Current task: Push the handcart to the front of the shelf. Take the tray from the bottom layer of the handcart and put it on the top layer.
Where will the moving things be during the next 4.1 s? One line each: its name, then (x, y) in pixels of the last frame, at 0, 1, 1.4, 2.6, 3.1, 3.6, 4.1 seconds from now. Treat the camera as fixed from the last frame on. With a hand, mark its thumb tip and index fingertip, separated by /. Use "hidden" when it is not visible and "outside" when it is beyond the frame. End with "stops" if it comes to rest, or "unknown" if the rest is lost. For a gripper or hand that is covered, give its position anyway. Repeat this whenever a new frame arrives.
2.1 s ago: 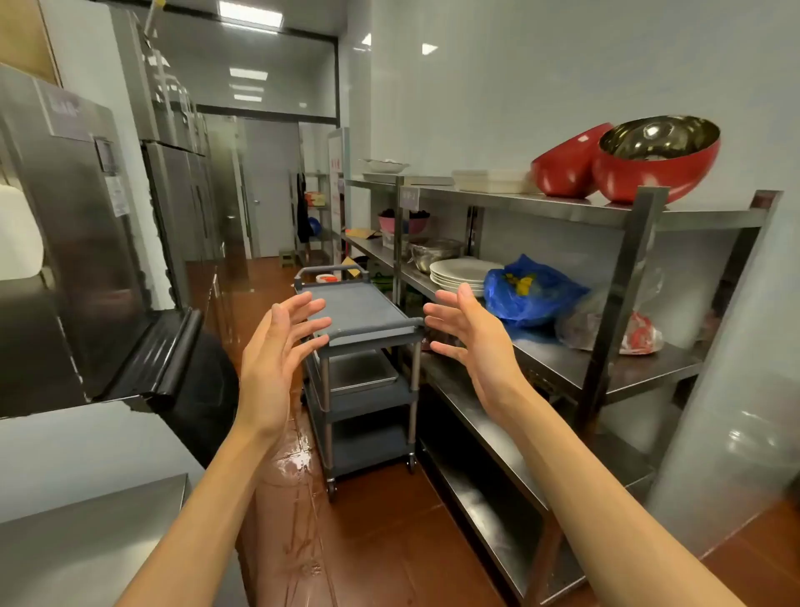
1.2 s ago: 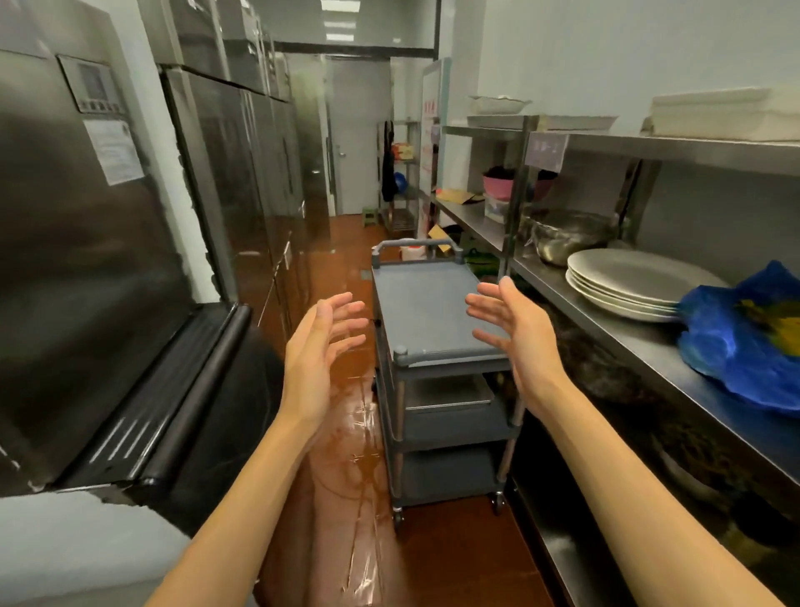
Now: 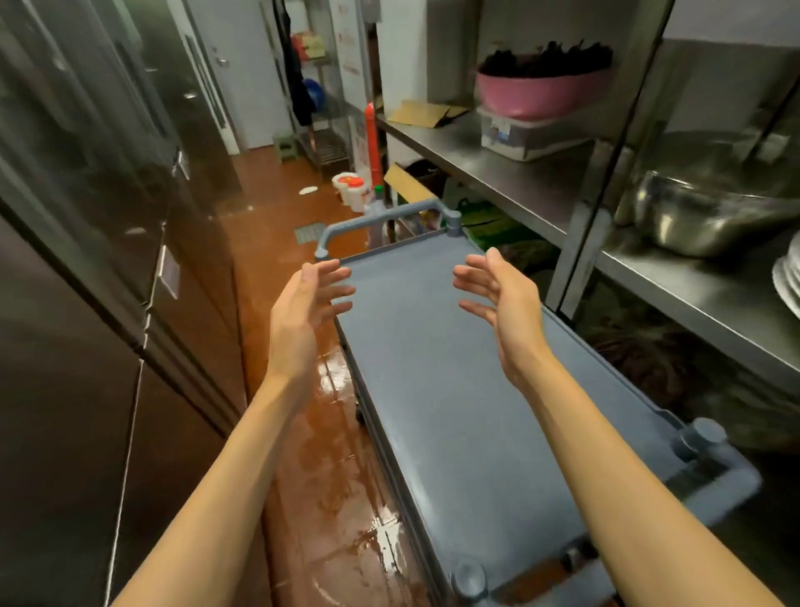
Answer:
rectangular metal tray: (550, 585) (550, 585) (550, 585) (550, 585) (412, 442) (408, 437) (399, 432)
left hand: (308, 262)/(341, 263) (398, 192)/(420, 208) (380, 233)/(389, 249) (348, 383)/(356, 387) (375, 409)/(389, 409) (375, 401)/(382, 404) (365, 377)/(363, 377)
right hand: (492, 251)/(462, 260) (501, 223)/(487, 225) (446, 263)/(436, 267) (359, 423)/(375, 429) (401, 460)/(410, 456) (396, 457)/(404, 453) (385, 437)/(392, 443)

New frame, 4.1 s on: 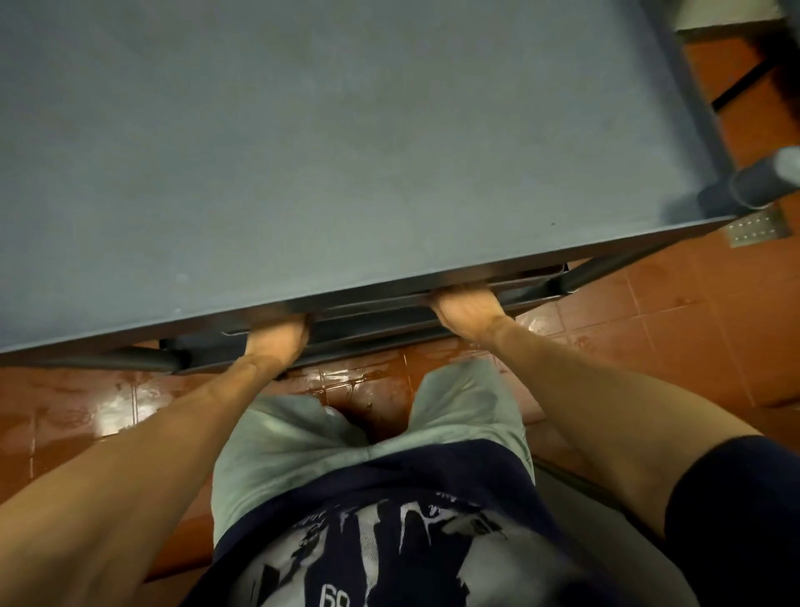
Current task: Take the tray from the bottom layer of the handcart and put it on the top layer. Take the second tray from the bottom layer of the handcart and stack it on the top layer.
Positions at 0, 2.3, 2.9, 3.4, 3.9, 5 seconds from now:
rectangular metal tray: (381, 300) outside outside (305, 88) (306, 78) (332, 125)

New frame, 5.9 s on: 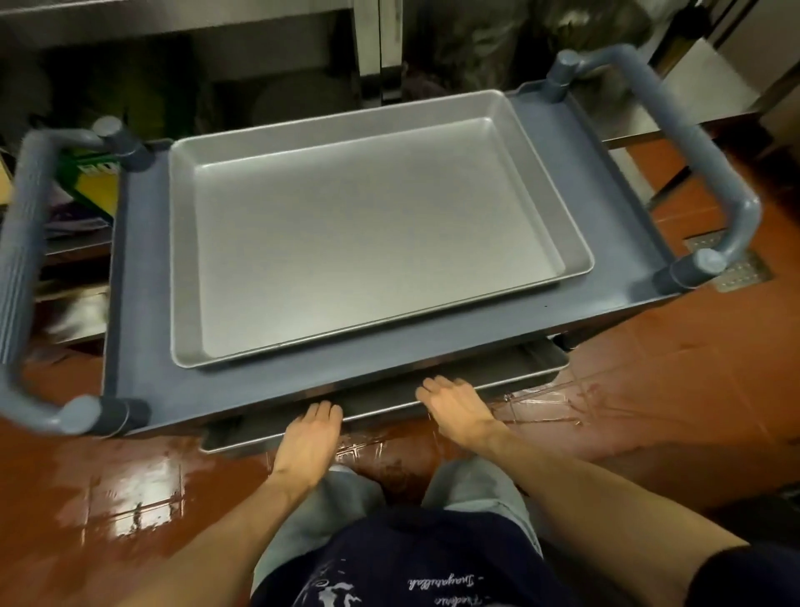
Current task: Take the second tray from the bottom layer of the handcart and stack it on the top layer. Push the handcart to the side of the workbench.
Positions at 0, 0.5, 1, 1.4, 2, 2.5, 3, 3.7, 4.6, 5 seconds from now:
rectangular metal tray: (388, 400) (371, 410) (344, 388) (308, 283) (246, 66) (313, 180) (342, 185) (363, 203) (368, 213) (356, 222)
left hand: (329, 443)/(333, 422) (319, 456)/(299, 438) (256, 465)/(194, 419) outside/(13, 274) outside (251, 259)/(197, 242) (293, 269)/(253, 259) (319, 302)/(299, 296) (326, 324)/(308, 324) (192, 5)/(240, 39)
right hand: (443, 418)/(421, 392) (430, 414)/(420, 405) (421, 378)/(419, 352) unknown

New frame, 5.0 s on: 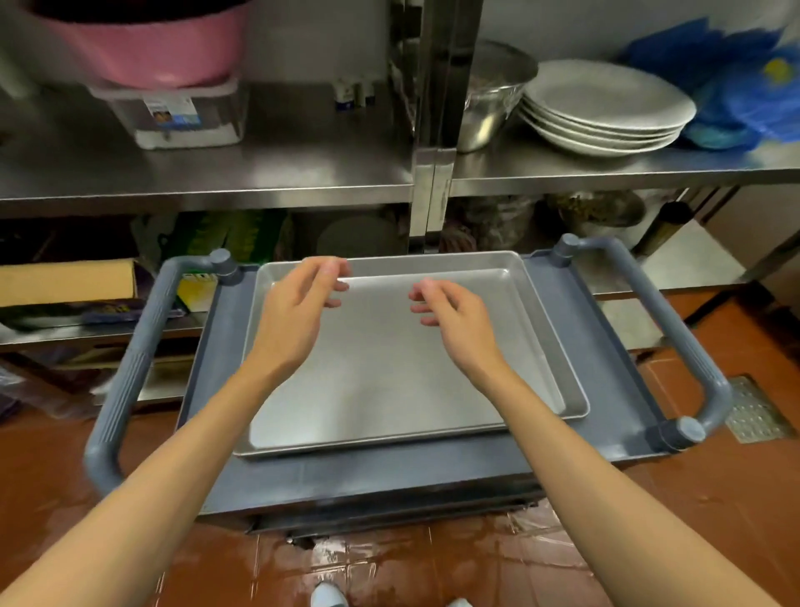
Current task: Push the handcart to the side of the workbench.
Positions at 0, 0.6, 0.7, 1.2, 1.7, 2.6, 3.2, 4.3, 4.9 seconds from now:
gray three-tier handcart: (412, 382) (412, 382) (412, 382) (412, 382) (412, 382) (412, 382) (412, 382) (367, 353) (468, 365)
rectangular metal tray: (400, 353) (400, 353) (400, 353) (400, 353) (400, 353) (400, 353) (400, 353) (400, 353) (470, 325)
left hand: (331, 263)/(348, 267) (232, 173)/(284, 163) (219, 170)/(275, 160) (25, 187)/(114, 177) outside outside (89, 229)/(112, 256) (179, 319)/(219, 310) (296, 329)/(323, 317)
right hand: (424, 282)/(411, 297) (448, 161)/(405, 163) (435, 160)/(396, 163) (317, 145)/(282, 145) outside (53, 147)/(68, 144) (39, 330)/(65, 325) (165, 365)/(180, 404) (295, 376)/(306, 417)

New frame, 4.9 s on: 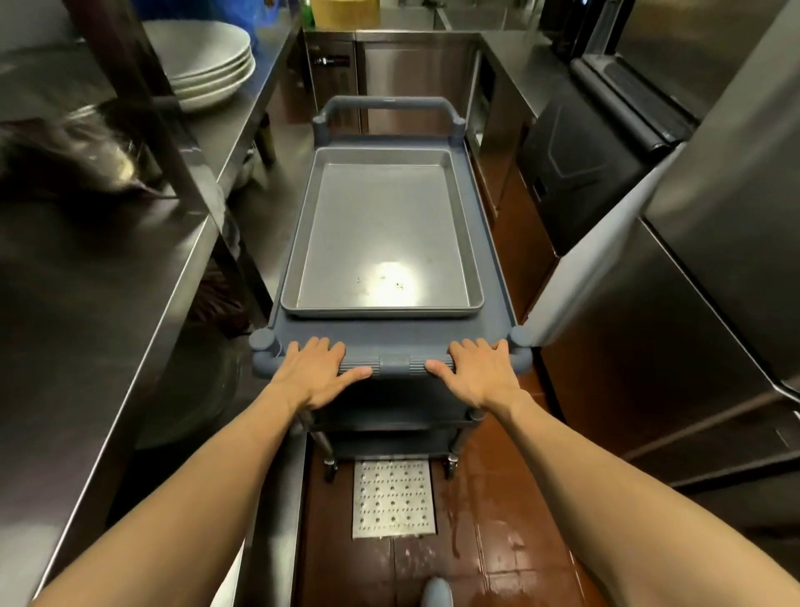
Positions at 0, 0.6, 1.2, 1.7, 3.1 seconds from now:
gray three-tier handcart: (389, 265) (406, 188) (419, 123) (432, 85) (457, 61)
rectangular metal tray: (384, 228) (402, 155) (415, 95) (430, 61) (456, 39)
left hand: (367, 368)/(336, 362) (392, 239)/(367, 247) (407, 148)/(387, 161) (426, 103)/(409, 115) (458, 71)/(442, 85)
right hand: (429, 358)/(454, 366) (437, 235)/(456, 249) (441, 149)/(456, 161) (453, 105)/(467, 115) (482, 72)/(491, 86)

